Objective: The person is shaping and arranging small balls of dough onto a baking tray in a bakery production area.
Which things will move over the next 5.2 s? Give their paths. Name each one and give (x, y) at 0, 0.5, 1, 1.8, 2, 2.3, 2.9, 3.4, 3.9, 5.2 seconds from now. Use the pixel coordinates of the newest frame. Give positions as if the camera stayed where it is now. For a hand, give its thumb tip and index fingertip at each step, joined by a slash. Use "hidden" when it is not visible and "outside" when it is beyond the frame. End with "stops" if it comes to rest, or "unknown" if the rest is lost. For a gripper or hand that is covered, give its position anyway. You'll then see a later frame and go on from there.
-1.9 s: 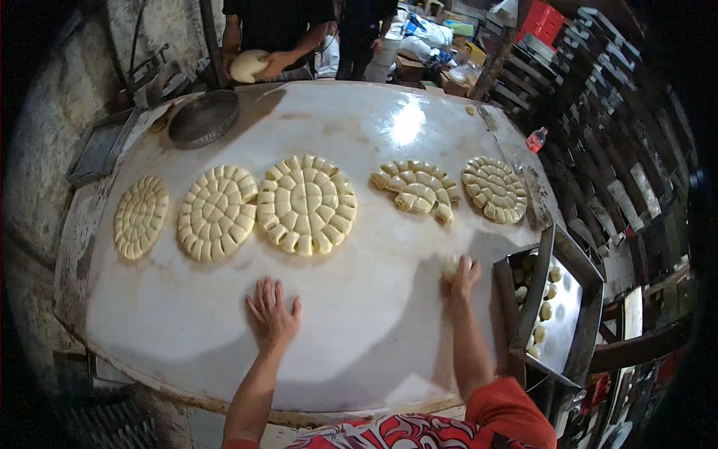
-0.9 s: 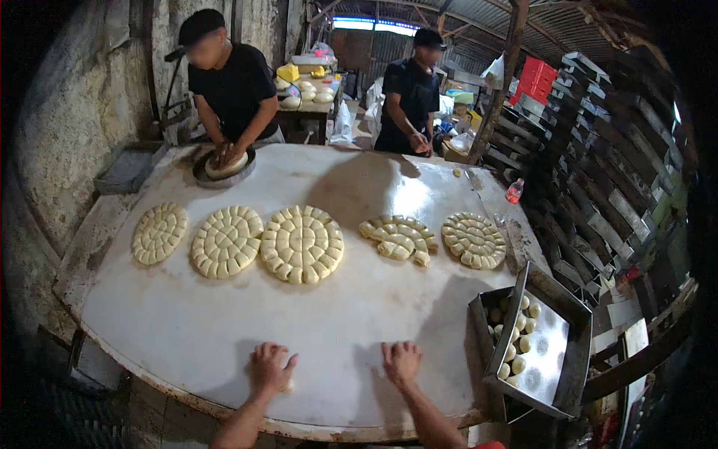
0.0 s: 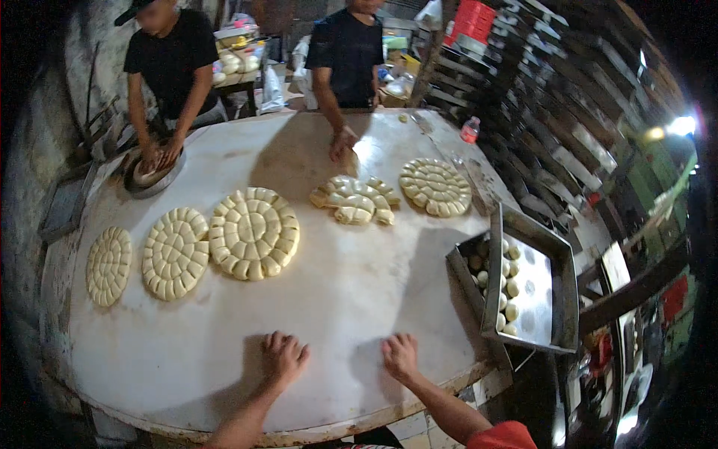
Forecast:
small dough ball: (398, 352) (392, 388) (503, 235) (515, 234) stops
small dough ball: (285, 354) (280, 360) (399, 331) (503, 229) stops
small dough ball: hidden hidden hidden hidden hidden (384, 195) (359, 363) (411, 329) (400, 336) (485, 371)
small dough ball: hidden hidden hidden hidden hidden hidden hidden (331, 386) (315, 368) (262, 385)
left hand: (306, 354)/(296, 354) (292, 355)/(288, 357) (418, 334)/(408, 323) (398, 292)/(391, 275) (250, 353)/(230, 339) (240, 347)/(218, 333) (347, 380)/(335, 369) (347, 377)/(335, 372) (324, 363)/(320, 366) (267, 369)/(262, 373)
right hand: (383, 351)/(385, 349) (389, 397)/(387, 384) (501, 237)/(502, 227) (417, 364)/(413, 360) (395, 260)/(398, 262) (382, 193)/(391, 196) (368, 364)/(365, 361) (399, 331)/(403, 327) (387, 334)/(391, 333) (482, 384)/(475, 370)

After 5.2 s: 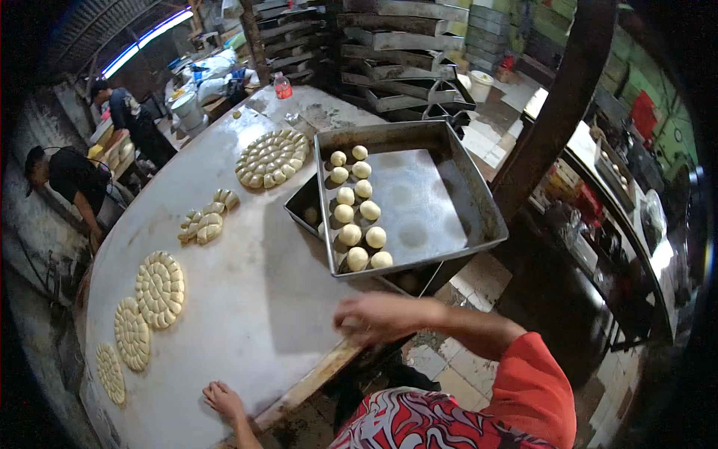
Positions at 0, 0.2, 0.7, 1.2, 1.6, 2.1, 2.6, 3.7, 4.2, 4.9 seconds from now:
small dough ball: (352, 323) (429, 234) (433, 244) stops
small dough ball: (221, 397) (301, 398) (409, 250) stops
small dough ball: hidden hidden hidden hidden (248, 183) (276, 290) (321, 378) (299, 313) (337, 349) (421, 218)
small dough ball: hidden hidden hidden hidden hidden hidden (273, 419) (190, 371) (206, 390) (399, 220)
left hand: (219, 384)/(218, 388) (290, 384)/(291, 386) (401, 253)/(397, 233) (214, 366)/(205, 363) (192, 376)/(178, 371) (205, 374)/(193, 369) (271, 412)/(266, 413) (199, 364)/(196, 367) (205, 382)/(205, 385) (400, 234)/(398, 206)
right hand: (356, 339)/(341, 325) (424, 247)/(416, 237) (458, 242)/(460, 220) (296, 322)/(298, 322) (238, 180)/(251, 178) (279, 274)/(283, 276) (323, 374)/(318, 369) (290, 319)/(290, 313) (344, 367)/(325, 354) (465, 184)/(463, 170)

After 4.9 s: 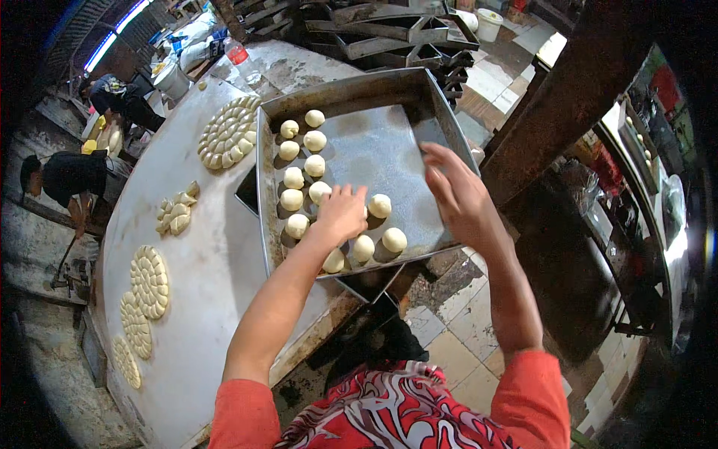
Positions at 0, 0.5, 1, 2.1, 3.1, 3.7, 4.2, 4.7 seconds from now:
small dough ball: hidden hidden (207, 197) (268, 367) (300, 342) (293, 329) (280, 321) (276, 339)
small dough ball: hidden hidden hidden hidden (240, 385) (235, 386) (218, 361) (209, 335)
left hand: (359, 223)/(358, 188) (205, 333)/(192, 328) (192, 336)/(177, 334) (189, 266)/(210, 263) (244, 371)/(240, 371) (239, 374)/(235, 378) (227, 352)/(223, 352) (217, 331)/(214, 335)
right hand: (420, 178)/(426, 152) (263, 304)/(263, 297) (199, 190)/(213, 187) (270, 363)/(269, 355) (293, 346)/(295, 339) (285, 332)/(284, 328) (267, 325)/(270, 320) (278, 349)/(273, 341)

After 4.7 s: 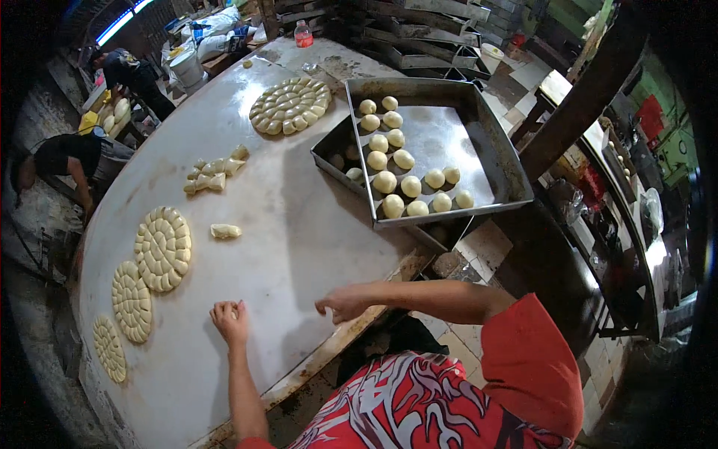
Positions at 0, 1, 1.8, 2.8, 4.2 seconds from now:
small dough ball: (338, 305) (431, 155) stops
small dough ball: (232, 315) (414, 158) stops
small dough piece: (226, 231) (226, 231) (237, 190) (345, 273) (335, 253)
small dough piece: hidden hidden hidden (224, 217) (218, 353)
left hand: (242, 310)/(238, 315) (405, 163)/(400, 137) (244, 391)/(220, 390) (246, 211)/(226, 204) (230, 336)/(224, 336)
right hand: (337, 317)/(327, 310) (496, 218)/(484, 192) (232, 193)/(237, 178) (334, 268)/(336, 256) (324, 259)/(331, 259)

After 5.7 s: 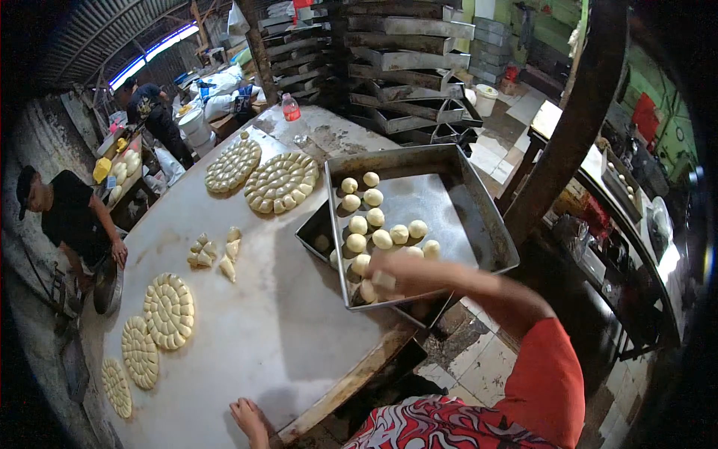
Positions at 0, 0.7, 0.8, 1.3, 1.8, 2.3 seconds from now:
small dough piece: (383, 281) (413, 209) stops
small dough piece: (246, 414) (386, 212) (396, 212) stops
strip of dough: (230, 254) (230, 254) (230, 254) (230, 254) (225, 304) (296, 373)
left hand: (250, 401)/(247, 405) (384, 223)/(378, 194) (362, 203)/(346, 172) (219, 374)/(205, 369) (221, 365)/(211, 361) (273, 337)/(268, 329)
right hand: (383, 292)/(377, 284) (458, 278)/(457, 234) (444, 338)/(429, 310) (267, 239)/(279, 236) (250, 307)/(255, 303) (385, 391)/(382, 380)

